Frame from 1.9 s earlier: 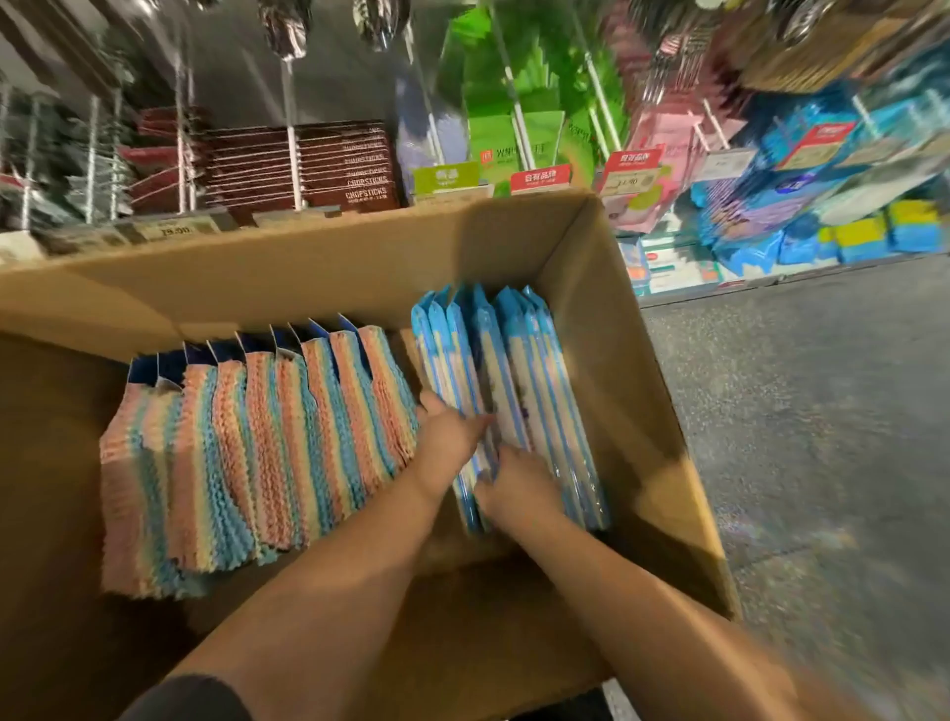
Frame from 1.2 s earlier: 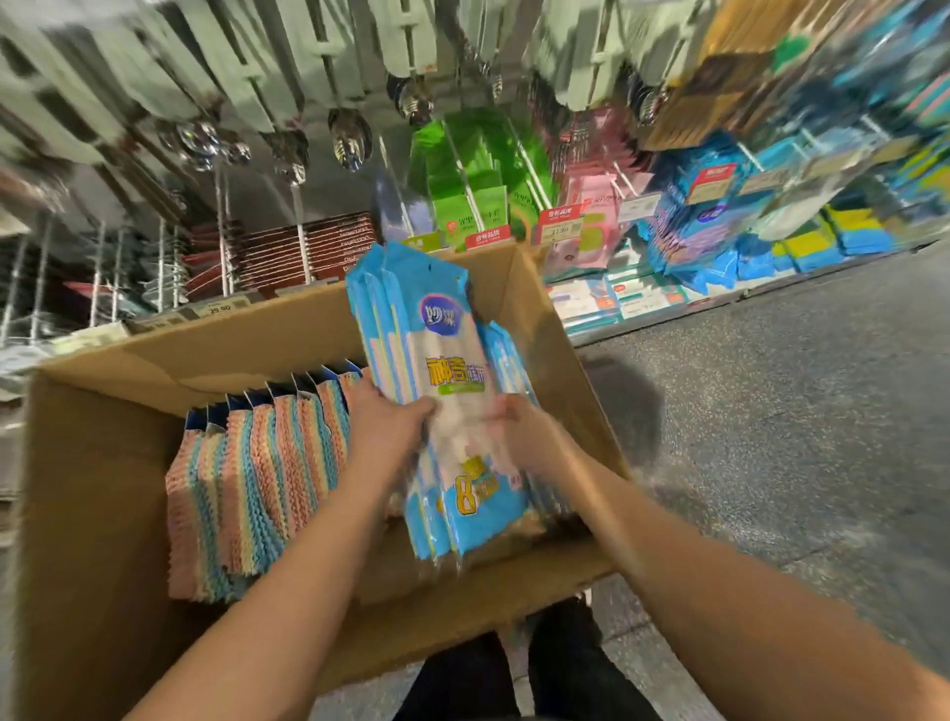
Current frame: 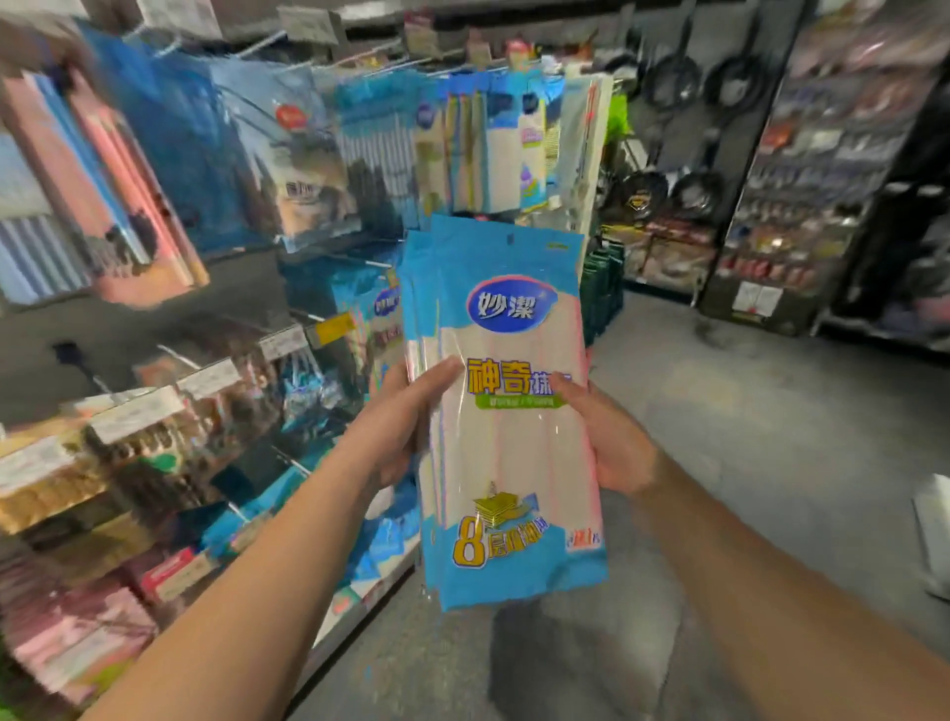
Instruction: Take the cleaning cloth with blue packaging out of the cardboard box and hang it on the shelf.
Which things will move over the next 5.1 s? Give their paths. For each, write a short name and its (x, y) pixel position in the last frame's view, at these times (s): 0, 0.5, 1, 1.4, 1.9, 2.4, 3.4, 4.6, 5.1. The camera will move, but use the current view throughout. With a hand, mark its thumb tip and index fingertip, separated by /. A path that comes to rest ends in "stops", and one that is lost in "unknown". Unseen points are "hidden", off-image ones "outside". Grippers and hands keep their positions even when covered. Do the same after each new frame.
blue cleaning cloth pack: (512, 413) (521, 252) (515, 212) (502, 186) (482, 166) (479, 163) (448, 150) (459, 79) hidden
blue cleaning cloth pack: (429, 416) hidden hidden hidden (448, 180) (444, 182) (420, 196) (472, 183) (484, 163)
blue cleaning cloth pack: (416, 416) hidden hidden hidden hidden hidden hidden hidden (471, 211)
left hand: (463, 367)/(452, 364) (490, 222)/(485, 224) (480, 178)/(475, 185) (478, 149)/(463, 161) (457, 141)/(443, 154) (444, 138)/(436, 148) (418, 154)/(406, 158) (462, 147)/(446, 157) (474, 144)/(458, 151)
right hand: (548, 382)/(525, 380) (550, 229)/(525, 238) (525, 138)/(543, 119) (499, 112)/(495, 98) (487, 91)/(480, 70) (479, 89)/(470, 66) (447, 150)/(457, 127) (471, 118)/(476, 102) (483, 95)/(484, 77)

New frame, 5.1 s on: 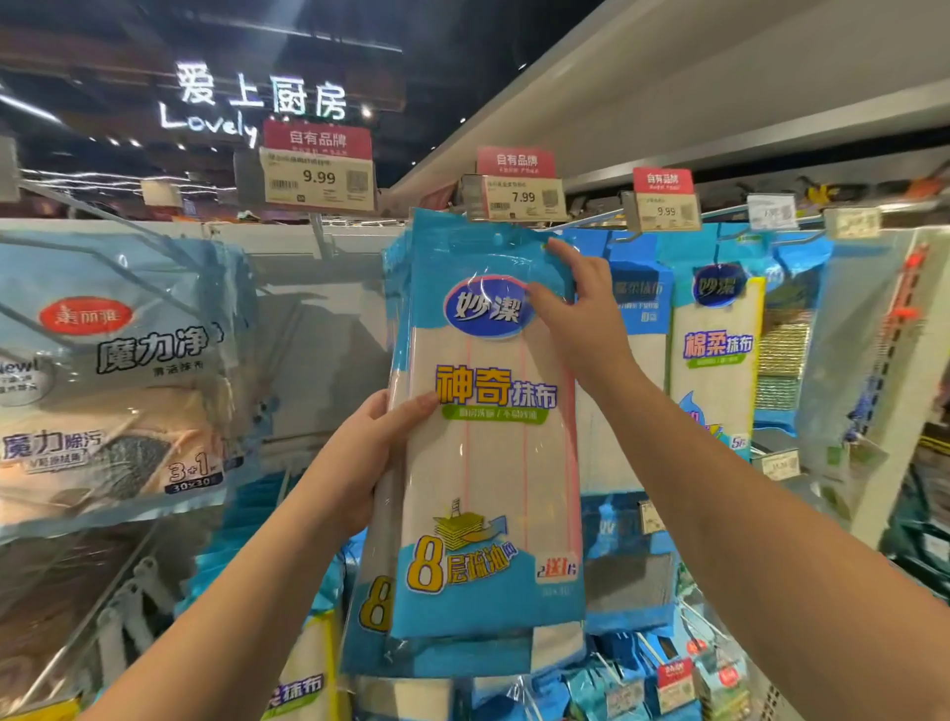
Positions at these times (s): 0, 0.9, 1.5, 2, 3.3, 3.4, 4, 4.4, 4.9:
blue cleaning cloth pack: (490, 431) (504, 404) (488, 388) (463, 364) (403, 275) (403, 275) hidden hidden hidden
blue cleaning cloth pack: (374, 572) (398, 556) (383, 474) (306, 455) (489, 394) (493, 393) (489, 389) (475, 373) (471, 365)
left hand: (435, 398)/(435, 395) (445, 389)/(448, 398) (374, 385)/(370, 399) (274, 381)/(276, 390) (455, 329)/(454, 333) (457, 326)/(457, 328) (449, 325)/(447, 337) (434, 376)/(418, 382) (443, 379)/(423, 392)
right hand: (529, 281)/(546, 245) (525, 268)/(542, 236) (489, 345)/(529, 289) (460, 350)/(500, 298) (536, 250)/(525, 208) (531, 250)/(524, 204) (496, 398)/(533, 351) (485, 399)/(521, 347) (494, 394)/(528, 351)

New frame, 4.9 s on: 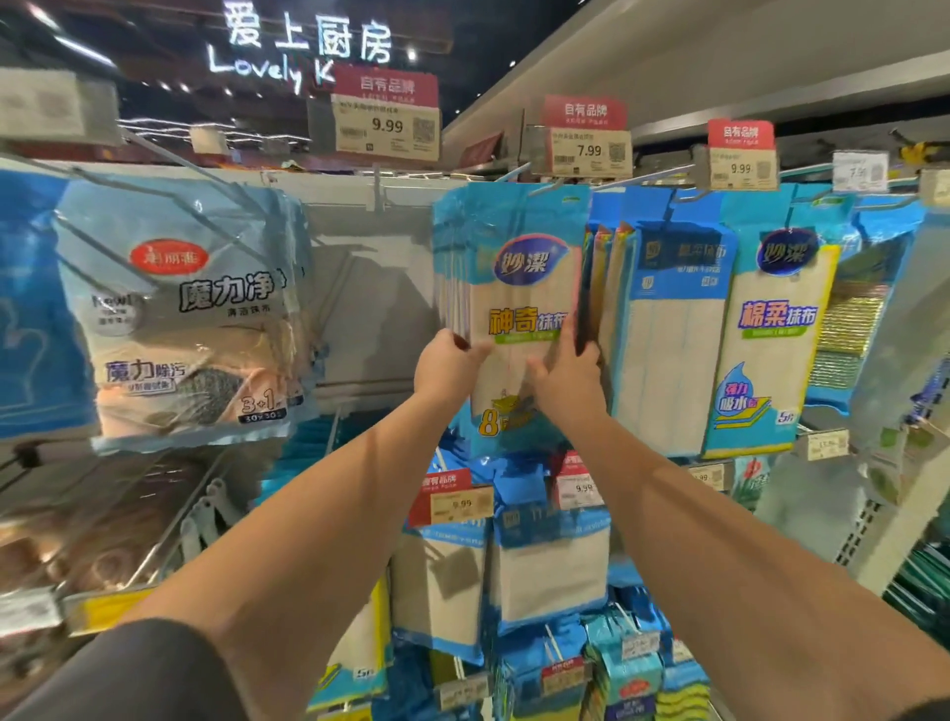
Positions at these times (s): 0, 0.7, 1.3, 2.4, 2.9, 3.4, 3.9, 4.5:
blue cleaning cloth pack: (520, 324) (351, 392) stops
left hand: (488, 337)/(468, 350) outside unknown
right hand: (537, 355)/(574, 315) outside unknown

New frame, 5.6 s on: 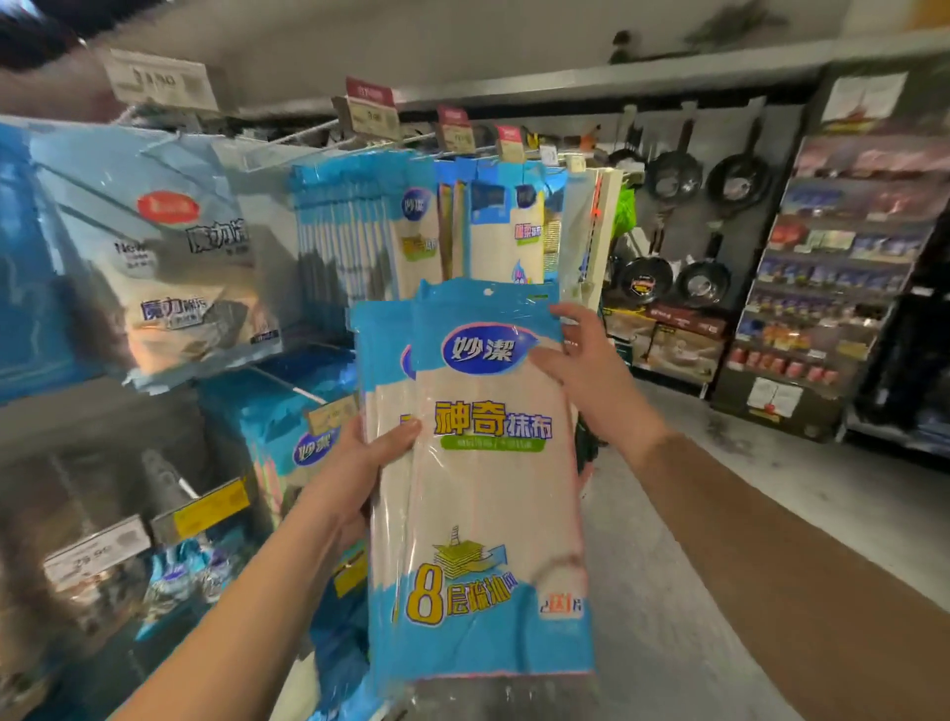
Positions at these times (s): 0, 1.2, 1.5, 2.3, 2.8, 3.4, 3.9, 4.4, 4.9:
blue cleaning cloth pack: (497, 476) (455, 255) (451, 259) (410, 250) (422, 249) (458, 189) (458, 189) hidden hidden
blue cleaning cloth pack: (390, 491) (394, 317) (398, 309) (371, 316) (404, 311) (444, 301) (452, 300) (470, 266) (468, 259)
blue cleaning cloth pack: hidden hidden hidden hidden hidden (385, 265) (381, 244) (411, 299) (410, 297)
left hand: (421, 431)/(409, 411) (381, 283)/(344, 273) (383, 274)/(349, 266) (350, 279)/(312, 277) (389, 279)/(353, 279) (431, 274)/(379, 272) (402, 258)/(390, 271) (383, 254)/(384, 263) (376, 252)/(378, 265)
right hand: (529, 347)/(550, 307) (466, 183)/(460, 156) (460, 179)/(451, 156) (405, 233)/(425, 199) (422, 234)/(434, 207) (445, 216)/(456, 207) (459, 208)/(454, 189) (471, 183)/(468, 159) (465, 170)/(455, 150)

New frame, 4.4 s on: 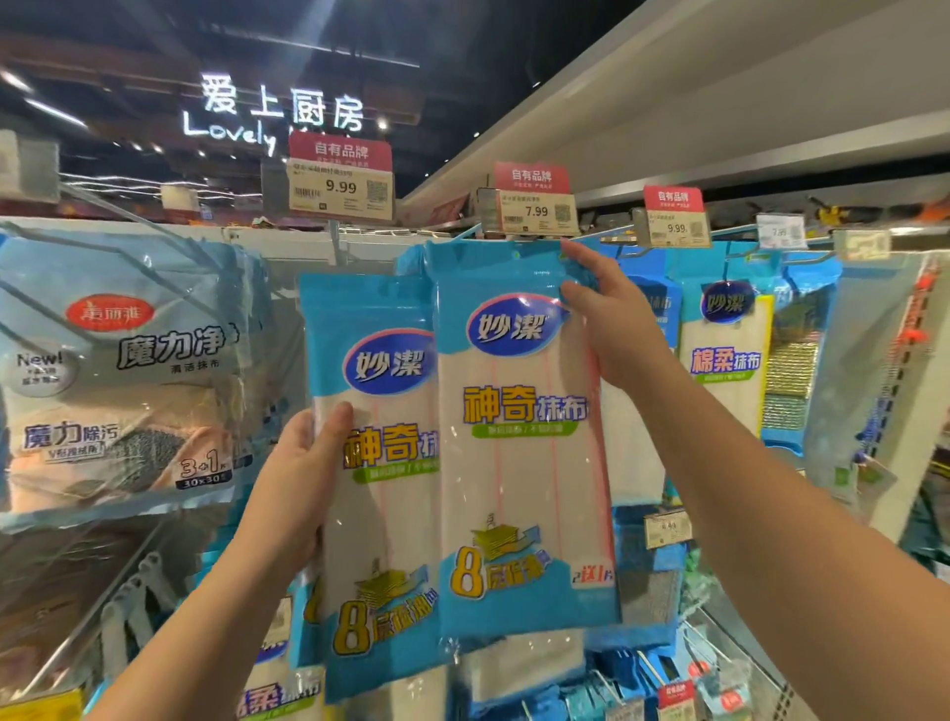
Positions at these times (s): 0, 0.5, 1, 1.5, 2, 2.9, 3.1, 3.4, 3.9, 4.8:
blue cleaning cloth pack: (522, 439) (538, 418) (502, 403) (484, 383) (501, 383) (501, 383) hidden hidden hidden hidden
blue cleaning cloth pack: (383, 483) (388, 477) (342, 482) (326, 482) (382, 481) (496, 478) (509, 440) (519, 417) (514, 416) (494, 389)
blue cleaning cloth pack: (309, 602) (310, 609) (261, 617) (243, 631) (280, 638) (375, 579) (388, 561) (405, 555) (402, 554) (336, 480)
left hand: (344, 402)/(357, 413) (329, 398)/(348, 415) (272, 408)/(290, 424) (259, 417)/(272, 430) (316, 414)/(323, 418) (457, 421)/(432, 431) (472, 434)/(441, 428) (461, 424)/(444, 416) (460, 428)/(435, 432) (313, 439)/(301, 442)
right hand: (562, 287)/(560, 245) (564, 264)/(552, 233) (519, 306)/(552, 271) (473, 358)/(522, 305) (497, 318)/(512, 311) (523, 321)/(532, 278) (535, 295)/(551, 253) (530, 273)/(550, 240) (511, 320)/(547, 277) (483, 345)/(531, 293)

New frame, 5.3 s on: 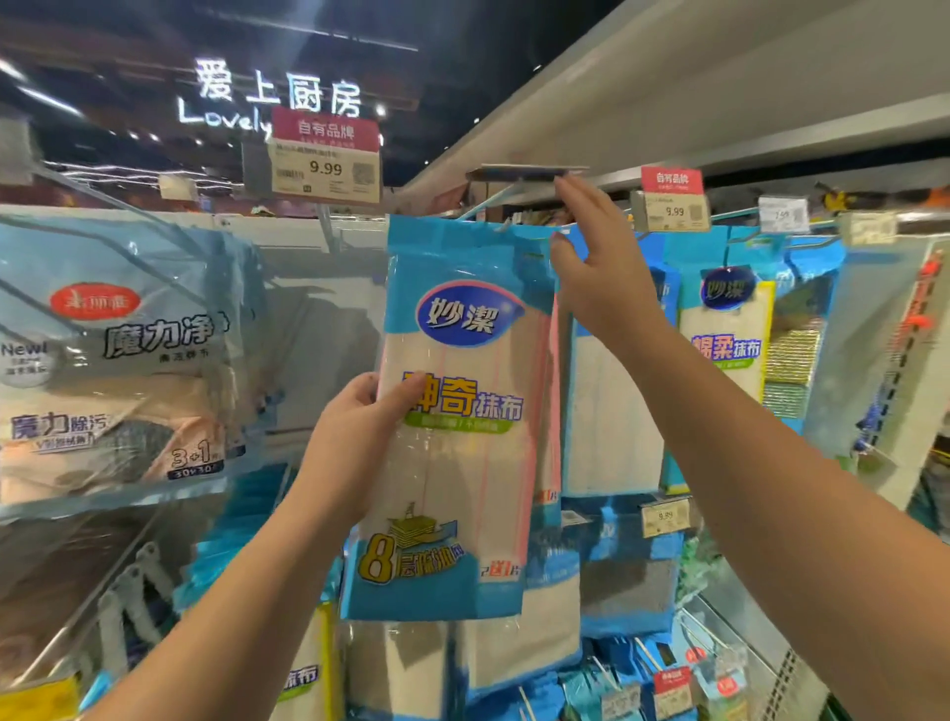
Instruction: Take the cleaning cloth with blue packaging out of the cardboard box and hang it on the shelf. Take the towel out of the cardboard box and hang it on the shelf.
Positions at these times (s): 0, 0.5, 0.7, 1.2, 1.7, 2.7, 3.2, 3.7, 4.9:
blue cleaning cloth pack: (457, 421) (494, 393) (496, 397) (495, 373) (486, 368) hidden hidden hidden hidden
left hand: (430, 370)/(424, 382) (467, 341)/(460, 350) (468, 344)/(464, 353) (460, 396)/(414, 375) (446, 406)/(425, 413) unknown
right hand: (559, 235)/(560, 183) (549, 236)/(549, 186) (542, 289)/(551, 252) (513, 407)/(554, 353) (494, 411)/(541, 364) unknown

